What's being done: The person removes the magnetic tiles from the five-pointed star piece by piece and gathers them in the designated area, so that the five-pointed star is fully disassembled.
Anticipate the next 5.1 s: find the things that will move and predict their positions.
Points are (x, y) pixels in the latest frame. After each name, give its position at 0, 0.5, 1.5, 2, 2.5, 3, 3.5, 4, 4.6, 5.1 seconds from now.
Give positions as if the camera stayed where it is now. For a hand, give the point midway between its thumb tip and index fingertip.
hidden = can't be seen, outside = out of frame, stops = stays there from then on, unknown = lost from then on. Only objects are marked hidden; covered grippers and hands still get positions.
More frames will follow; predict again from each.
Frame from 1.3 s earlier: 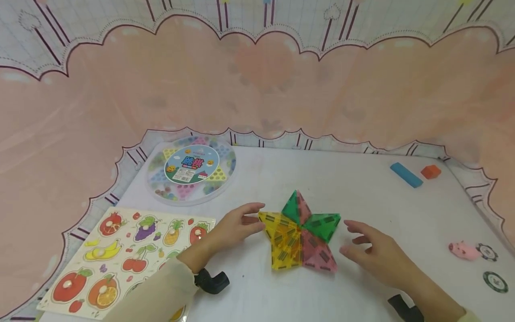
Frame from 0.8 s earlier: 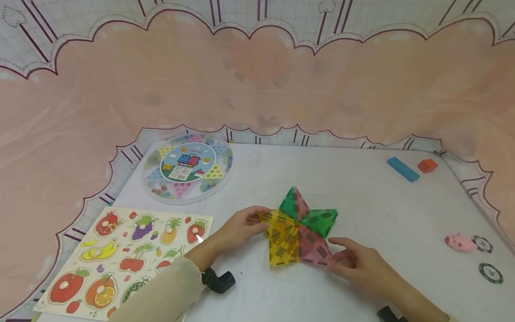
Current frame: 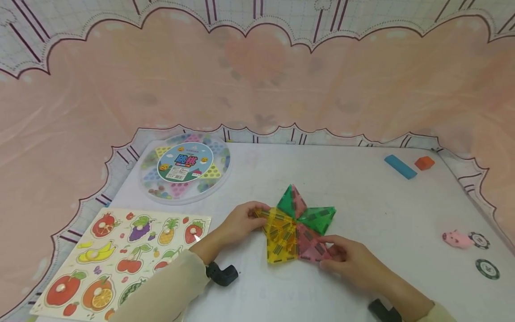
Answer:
magnetic tile star: (295, 223) (289, 209) (285, 201) stops
pink triangular tile: (311, 244) (304, 231) (299, 221) stops
yellow triangular tile: (286, 246) (280, 232) (276, 221) (276, 222) (278, 219) hidden hidden hidden hidden hidden
left hand: (264, 215) (258, 204) (250, 193) (251, 200) (277, 215) (284, 214) (285, 216) (288, 217) (291, 218) (292, 219)
right hand: (312, 251) (305, 237) (303, 226) (308, 226) stops

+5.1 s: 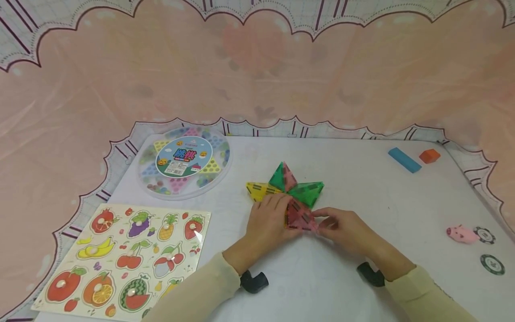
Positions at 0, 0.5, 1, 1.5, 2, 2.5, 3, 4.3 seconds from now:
pink triangular tile: (302, 216) (302, 216) (302, 215) (305, 215) (305, 215) (307, 215) (310, 216) (328, 218)
right hand: (309, 223) (308, 222) (308, 224) (310, 223) (310, 224) (313, 226) (318, 224) (332, 220)

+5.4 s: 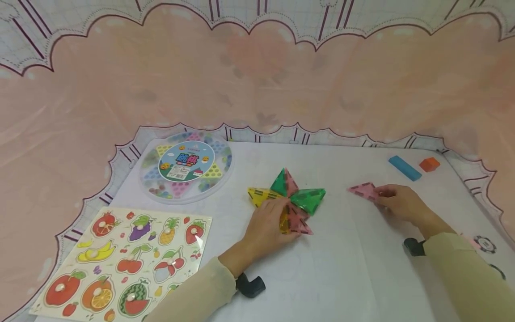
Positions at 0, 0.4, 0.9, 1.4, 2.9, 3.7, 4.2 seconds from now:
pink triangular tile: (365, 191) (368, 179) stops
right hand: (369, 194) (371, 183) (331, 204) (299, 227) stops

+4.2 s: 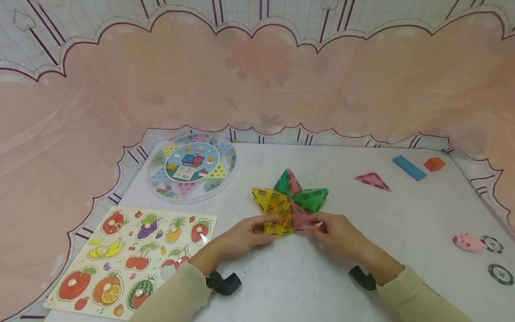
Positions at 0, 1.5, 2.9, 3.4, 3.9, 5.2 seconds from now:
pink triangular tile: (303, 223) (341, 224) (365, 194) stops
yellow triangular tile: (283, 223) (283, 223) (283, 223) (283, 223) (285, 223) (301, 226)
left hand: (272, 229) (271, 230) (271, 230) (271, 230) (269, 227) (286, 234)
right hand: (301, 227) (342, 225) (368, 194) (367, 193) (334, 207) (304, 225)

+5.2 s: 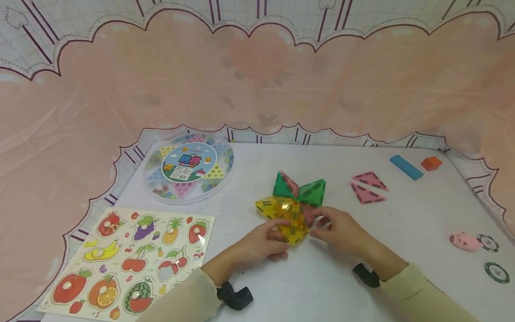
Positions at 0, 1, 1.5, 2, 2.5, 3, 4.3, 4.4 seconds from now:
yellow triangular tile: (299, 226) (303, 226) (303, 227) (303, 226) (304, 226) (306, 225) (317, 221) (317, 222)
left hand: (284, 234) (286, 227) stops
right hand: (303, 225) (296, 230) (294, 227) (294, 226) (296, 227) (301, 227) (317, 226) (318, 228)

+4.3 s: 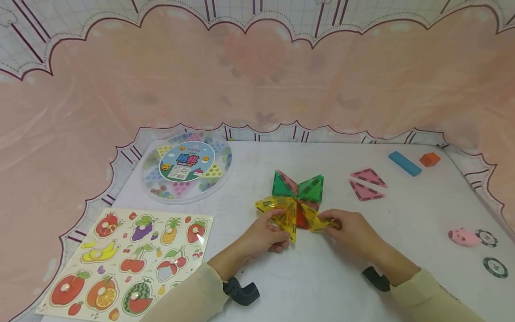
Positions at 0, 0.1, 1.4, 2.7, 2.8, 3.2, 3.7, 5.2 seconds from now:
yellow triangular tile: (316, 219) (316, 220) (375, 224) (401, 206) (400, 206) (400, 205) (399, 209) (407, 214)
right hand: (316, 224) (317, 226) (374, 218) (401, 201) (400, 201) (401, 200) (396, 203) (395, 212)

